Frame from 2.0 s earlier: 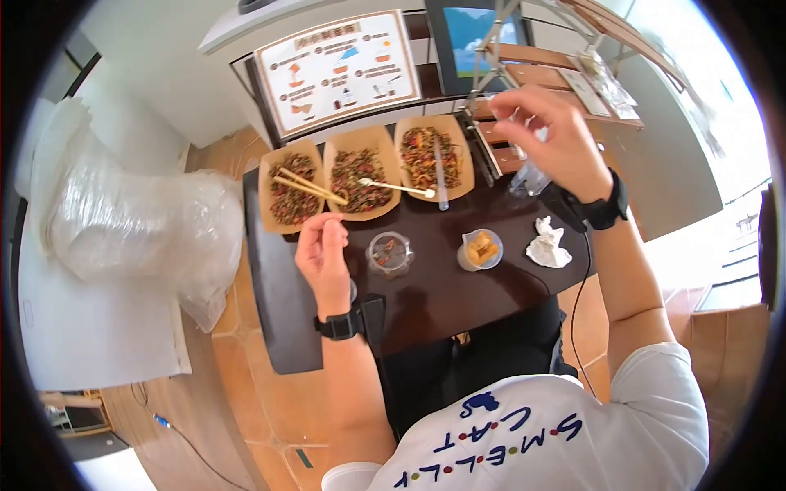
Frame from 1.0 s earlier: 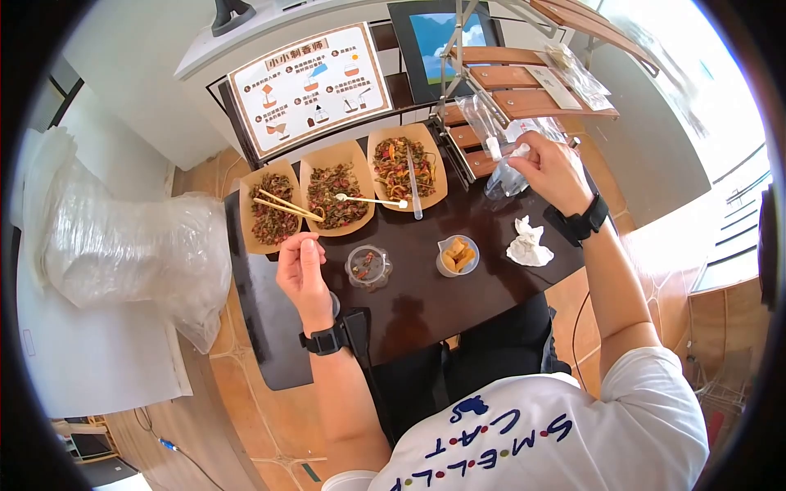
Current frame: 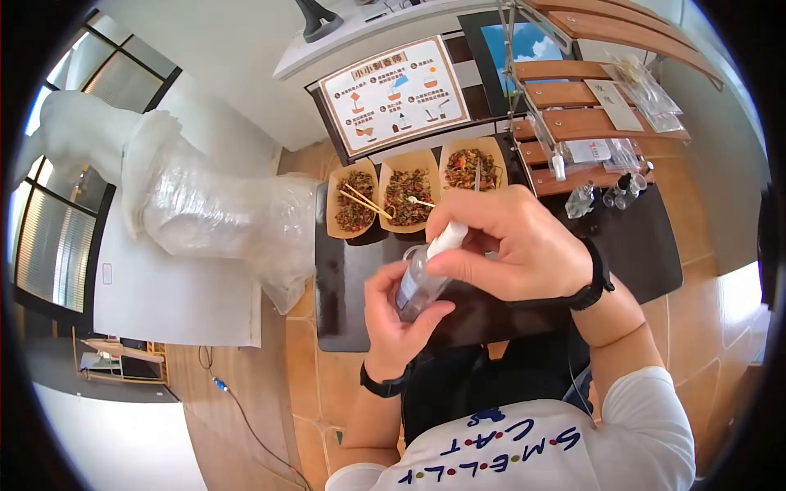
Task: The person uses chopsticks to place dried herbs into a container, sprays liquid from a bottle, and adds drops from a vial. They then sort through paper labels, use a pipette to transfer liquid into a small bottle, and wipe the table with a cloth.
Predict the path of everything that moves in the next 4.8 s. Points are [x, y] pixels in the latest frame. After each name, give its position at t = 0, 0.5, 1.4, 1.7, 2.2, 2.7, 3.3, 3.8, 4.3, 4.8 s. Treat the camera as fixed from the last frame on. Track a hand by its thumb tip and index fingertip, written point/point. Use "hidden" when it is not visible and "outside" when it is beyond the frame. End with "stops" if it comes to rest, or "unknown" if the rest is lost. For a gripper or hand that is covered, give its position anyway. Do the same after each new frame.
clear plastic spray bottle: [419, 284] [428, 298] [422, 276] [413, 267] [370, 282] [374, 280] [377, 276] [359, 271] [372, 278] [406, 275]
white spray pump with dip tube: [447, 238] [483, 250] [479, 216] [508, 168] [560, 135] [545, 147] [538, 153] [527, 154] [498, 184] [453, 234]
left hand: [451, 311]/[401, 264] [458, 317]/[423, 277] [452, 294]/[412, 255] [440, 286]/[402, 248] [383, 293]/[358, 270] [382, 293]/[367, 266] [384, 290]/[375, 263] [376, 288]/[346, 268] [381, 298]/[355, 272] [415, 293]/[389, 264]
right hand: [441, 266]/[445, 241] [483, 265]/[493, 225] [498, 233]/[490, 199] [515, 190]/[504, 166] [545, 159]/[544, 134] [524, 164]/[524, 140] [529, 171]/[529, 148] [525, 173]/[517, 146] [511, 198]/[491, 174] [470, 240]/[456, 220]

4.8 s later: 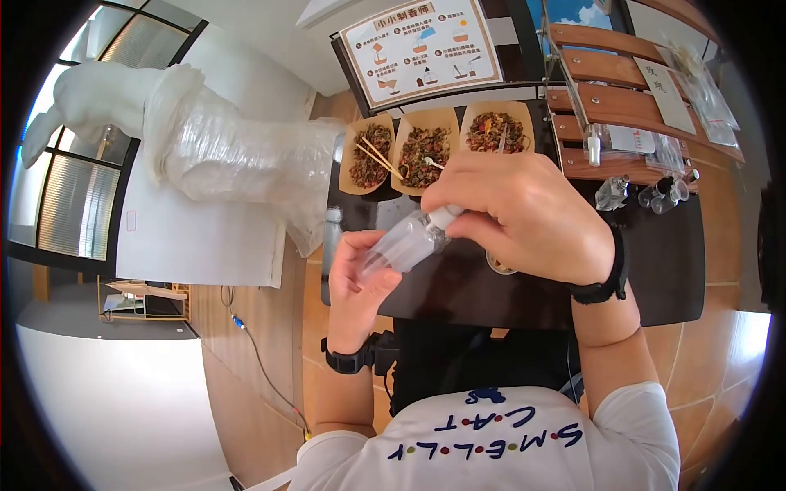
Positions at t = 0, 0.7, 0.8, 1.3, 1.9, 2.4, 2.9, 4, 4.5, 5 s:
clear plastic spray bottle: [399, 247] [396, 247] [392, 252] [389, 258] [392, 312] [613, 245] [604, 204] [593, 191] stops
white spray pump with dip tube: [443, 216] [452, 206] [450, 216] [439, 230] [448, 351] [687, 269] [630, 194] [609, 170] stops
round translucent jar lid: [387, 253] [387, 253] [387, 253] [387, 253] [387, 253] [387, 253] [387, 253] [387, 253] [385, 250] [423, 228]
left hand: [396, 273]/[380, 235] [397, 278]/[376, 234] [395, 278]/[374, 235] [387, 290]/[365, 240] [424, 333]/[348, 276] [450, 316]/[439, 273] [457, 314]/[441, 277] [398, 280]/[375, 255] [393, 263]/[378, 231] [429, 246]/[424, 211]
right hand: [460, 227]/[444, 202] [453, 240]/[458, 190] [460, 243]/[468, 202] [450, 246]/[439, 206] [446, 343]/[435, 311] [656, 290]/[676, 248] [622, 210]/[631, 186] [609, 210]/[615, 163] [566, 254]/[570, 221] [551, 270]/[554, 242]

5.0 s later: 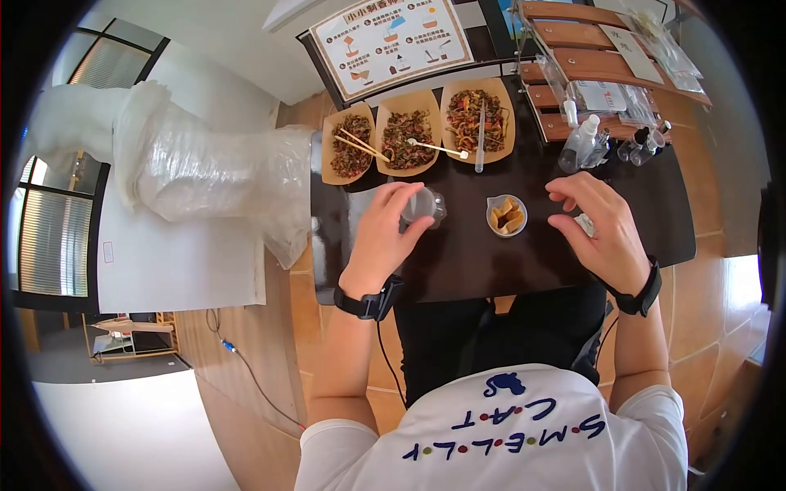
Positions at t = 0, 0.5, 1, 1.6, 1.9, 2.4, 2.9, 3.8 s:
small round clear jar: [430, 209] [431, 230] hidden hidden hidden hidden hidden hidden
round translucent jar lid: [419, 204] [425, 228] hidden hidden hidden hidden hidden hidden
left hand: [428, 221]/[418, 186] [435, 243]/[424, 208] [439, 248]/[419, 204] [437, 247]/[407, 197] [438, 247]/[404, 195] [440, 247]/[402, 196] [440, 244]/[410, 201] [442, 241]/[425, 203]
right hand: [557, 218]/[557, 189] [482, 261]/[465, 233] [426, 254]/[410, 237] [417, 248]/[418, 230] [420, 241]/[416, 229] [422, 242]/[421, 223] [422, 248]/[415, 220] [423, 242]/[423, 212]

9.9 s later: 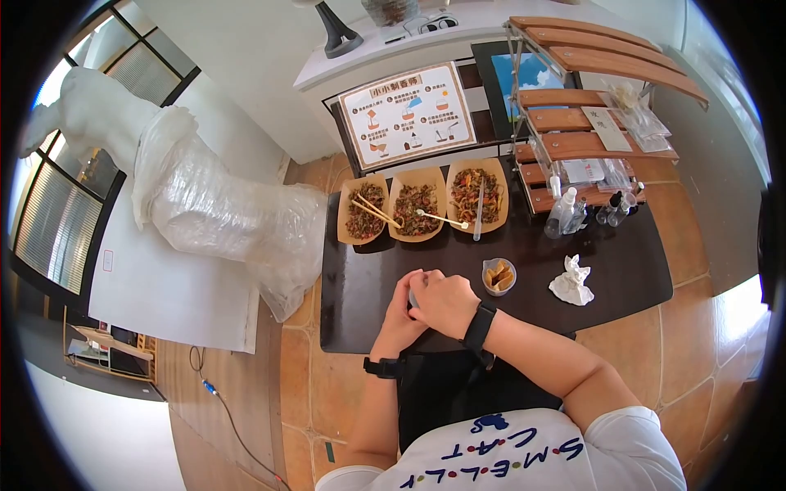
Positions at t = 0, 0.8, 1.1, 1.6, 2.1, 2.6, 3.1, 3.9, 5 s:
small round clear jar: hidden [428, 317] [420, 323] [410, 319] [402, 344] [337, 339] [403, 296] [478, 279] [483, 264]
round translucent jar lid: [414, 297] [439, 298] [436, 298] [424, 308] [408, 323] [423, 317] [434, 314] stops
left hand: [441, 313]/[419, 271] [454, 338]/[424, 266] [449, 352]/[420, 290] [421, 350]/[408, 288] [399, 335]/[405, 306] [295, 346]/[337, 305] [378, 317]/[414, 264] [473, 290]/[481, 261] [474, 265]/[485, 251]
right hand: [412, 311]/[423, 278] [451, 325]/[441, 300] [451, 333]/[427, 294] [433, 345]/[418, 288] [439, 342]/[404, 341] [434, 330]/[421, 313] [480, 330]/[481, 314] [512, 293]/[510, 271] [510, 282]/[510, 274]

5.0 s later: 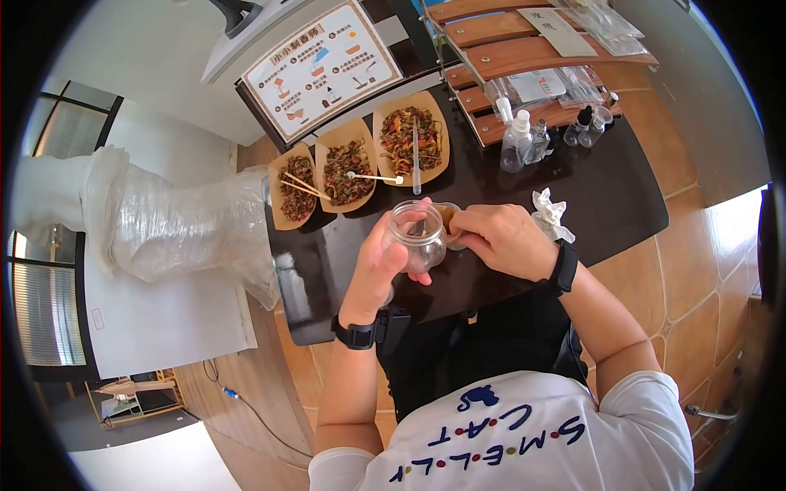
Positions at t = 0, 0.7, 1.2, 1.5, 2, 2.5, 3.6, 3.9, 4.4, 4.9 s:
small round clear jar: [416, 234] [407, 240] [414, 240] [407, 243] [430, 271] [445, 278] [437, 269] [422, 260] [406, 236] [417, 228]
left hand: [395, 247]/[422, 211] [415, 268]/[404, 206] [432, 272]/[391, 207] [425, 274]/[382, 206] [442, 309]/[428, 231] [455, 313]/[445, 243] [450, 304]/[434, 236] [437, 297]/[420, 225] [430, 265]/[389, 203] [433, 254]/[403, 195]
right hand: [464, 241]/[462, 232] [467, 247]/[460, 227] [467, 224]/[463, 213] [459, 217]/[457, 212] [452, 206]/[459, 197] [455, 207]/[463, 198] [471, 249]/[449, 218] [468, 250]/[455, 232] [470, 253]/[450, 218] [472, 254]/[452, 221]

